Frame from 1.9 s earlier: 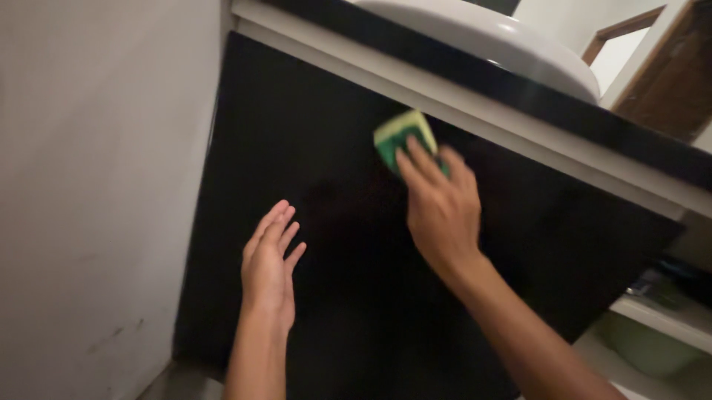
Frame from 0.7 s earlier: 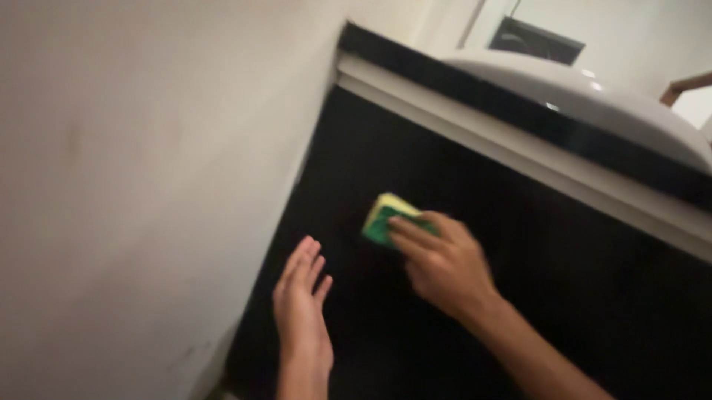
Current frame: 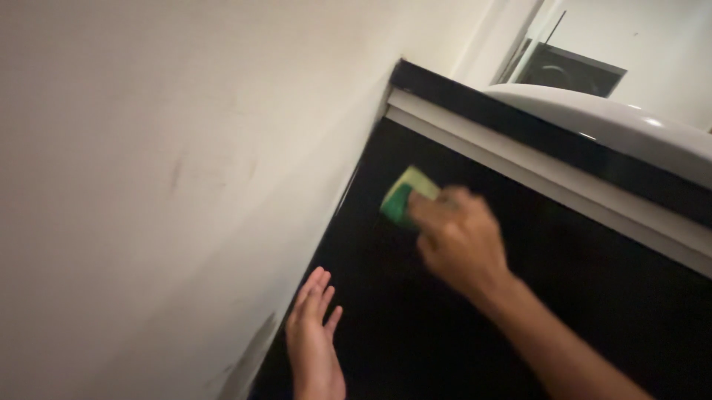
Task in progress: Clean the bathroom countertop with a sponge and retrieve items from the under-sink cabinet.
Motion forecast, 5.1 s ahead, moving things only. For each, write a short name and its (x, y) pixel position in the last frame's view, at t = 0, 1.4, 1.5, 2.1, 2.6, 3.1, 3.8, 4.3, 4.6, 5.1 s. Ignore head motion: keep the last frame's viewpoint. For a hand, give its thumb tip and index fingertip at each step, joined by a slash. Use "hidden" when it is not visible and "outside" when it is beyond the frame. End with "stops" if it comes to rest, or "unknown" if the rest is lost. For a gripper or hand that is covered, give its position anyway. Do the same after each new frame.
yellow and green sponge: (412, 199) (398, 281) (396, 249) (538, 281) outside outside outside outside outside outside
left hand: (310, 285)/(318, 270) (299, 329)/(299, 313) (302, 327)/(303, 312) (355, 313)/(358, 294) (476, 336)/(474, 315) (571, 366)/(569, 347) (579, 359)/(579, 339) (564, 341)/(566, 330) (570, 338)/(568, 328) (580, 342)/(578, 332)
right hand: (421, 247)/(405, 219) (416, 313)/(402, 294) (405, 283)/(394, 257) (547, 321)/(539, 295) outside outside outside outside outside outside

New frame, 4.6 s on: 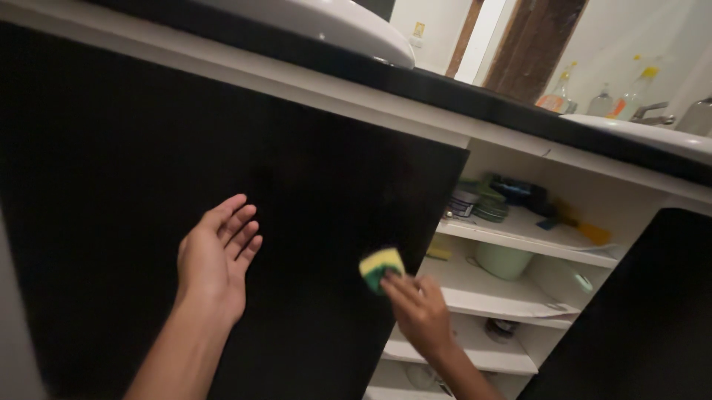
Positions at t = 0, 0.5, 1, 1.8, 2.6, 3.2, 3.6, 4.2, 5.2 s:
yellow and green sponge: (383, 271) (481, 218) (435, 247) (389, 250) (354, 251) (355, 263) (358, 265) (357, 273) (347, 273)
left hand: (226, 207)/(241, 199) (234, 207)/(247, 200) (362, 210)/(369, 207) (350, 241)/(359, 249) (312, 225)/(328, 241) (322, 239)/(323, 248) (329, 236)/(319, 256) (339, 242)/(334, 257) (344, 255)/(334, 263)
right hand: (394, 297)/(388, 282) (471, 254)/(489, 229) (479, 240)/(456, 232) (434, 234)/(403, 237) (395, 245)/(381, 246) (386, 243)/(376, 247) (384, 247)/(376, 255) (376, 250)/(370, 259) (372, 252)/(356, 245)

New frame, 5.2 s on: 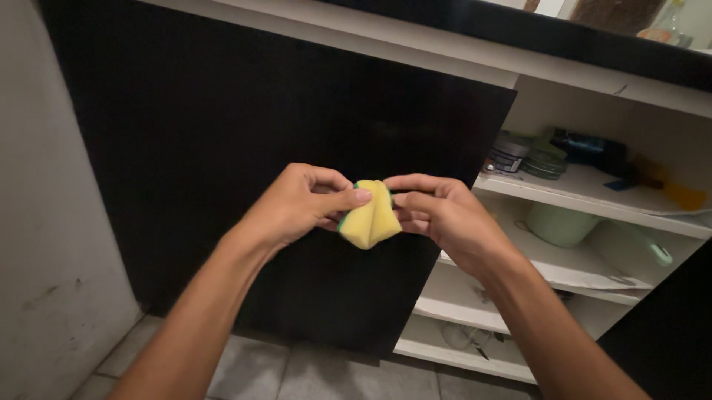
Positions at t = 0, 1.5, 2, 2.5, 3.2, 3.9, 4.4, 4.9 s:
yellow and green sponge: (369, 214) (360, 189) (355, 191) (387, 241) (368, 224) (369, 215) (362, 208) (357, 218)
left hand: (365, 194)/(358, 204) (355, 196)/(351, 176) (363, 212)/(344, 175) unknown
right hand: (397, 194)/(382, 188) (396, 195)/(381, 166) (394, 201)/(380, 174) (416, 230)/(398, 217) (394, 224)/(392, 204) (399, 223)/(395, 205) (392, 213)/(388, 193) (381, 225)/(380, 206)

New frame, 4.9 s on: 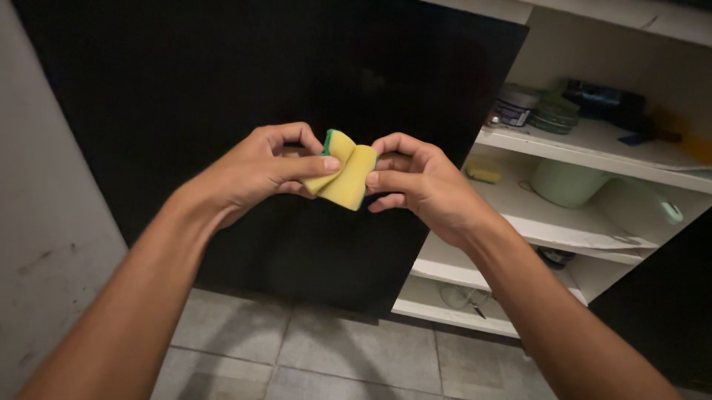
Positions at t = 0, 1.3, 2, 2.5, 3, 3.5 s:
yellow and green sponge: (345, 170) (347, 170) (373, 164) (520, 89) (450, 133) (469, 118)
left hand: (333, 161)/(321, 162) (308, 150)/(320, 147) (318, 128)/(326, 106) (319, 122)/(328, 117) (357, 135)/(361, 115) (346, 97)/(353, 80)
right hand: (369, 177)/(369, 157) (387, 157)/(378, 166) (392, 178)/(385, 121) (519, 106)/(541, 68) (467, 140)/(528, 65) (489, 129)/(526, 63)

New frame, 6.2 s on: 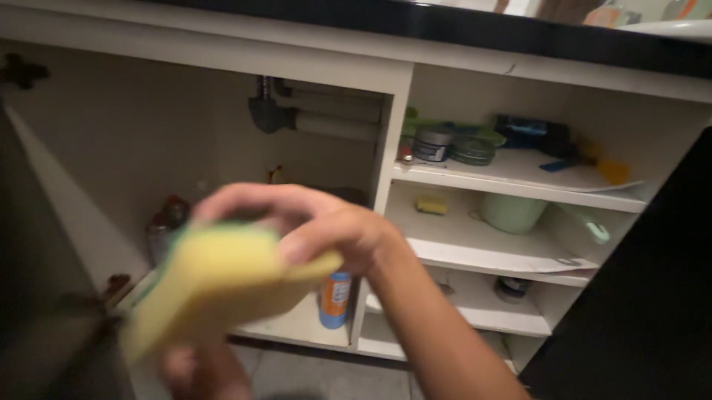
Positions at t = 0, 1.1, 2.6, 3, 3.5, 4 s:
yellow and green sponge: (222, 283) (239, 253) (524, 140) (532, 150) (557, 155) (557, 155)
left hand: (204, 350)/(190, 321) (61, 287)/(84, 270) (167, 196)/(189, 193) (298, 171)/(316, 169) (434, 158)/(441, 150) (322, 177)/(333, 179)
right hand: (286, 262)/(217, 230) (196, 270)/(188, 244) (509, 138)/(504, 125) (543, 147)/(536, 147) (567, 165)/(567, 168) (457, 192)/(454, 214)

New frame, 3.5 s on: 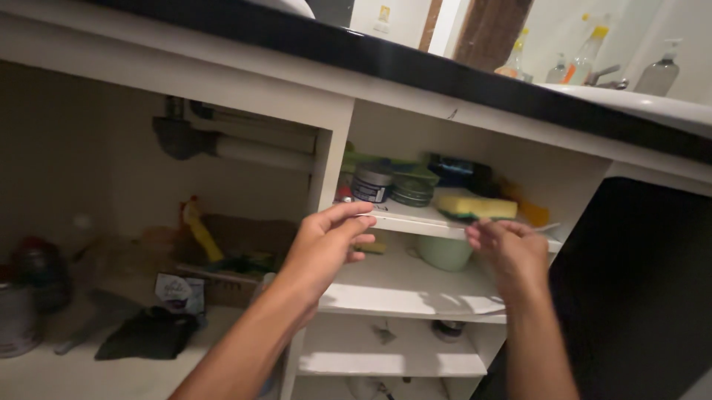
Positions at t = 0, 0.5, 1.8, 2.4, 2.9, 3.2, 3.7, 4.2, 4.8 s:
gray and yellow cloth: (150, 336) hidden (133, 332) (156, 314) (167, 295) (159, 245) outside outside hidden
left hand: (364, 220)/(371, 209) (235, 240)/(251, 240) outside (7, 288)/(45, 284) outside outside unknown
right hand: (488, 221)/(488, 223) (389, 256)/(386, 278) (124, 344)/(126, 330) (111, 258)/(107, 275) (108, 264)/(123, 248) (87, 118)/(87, 124) unknown

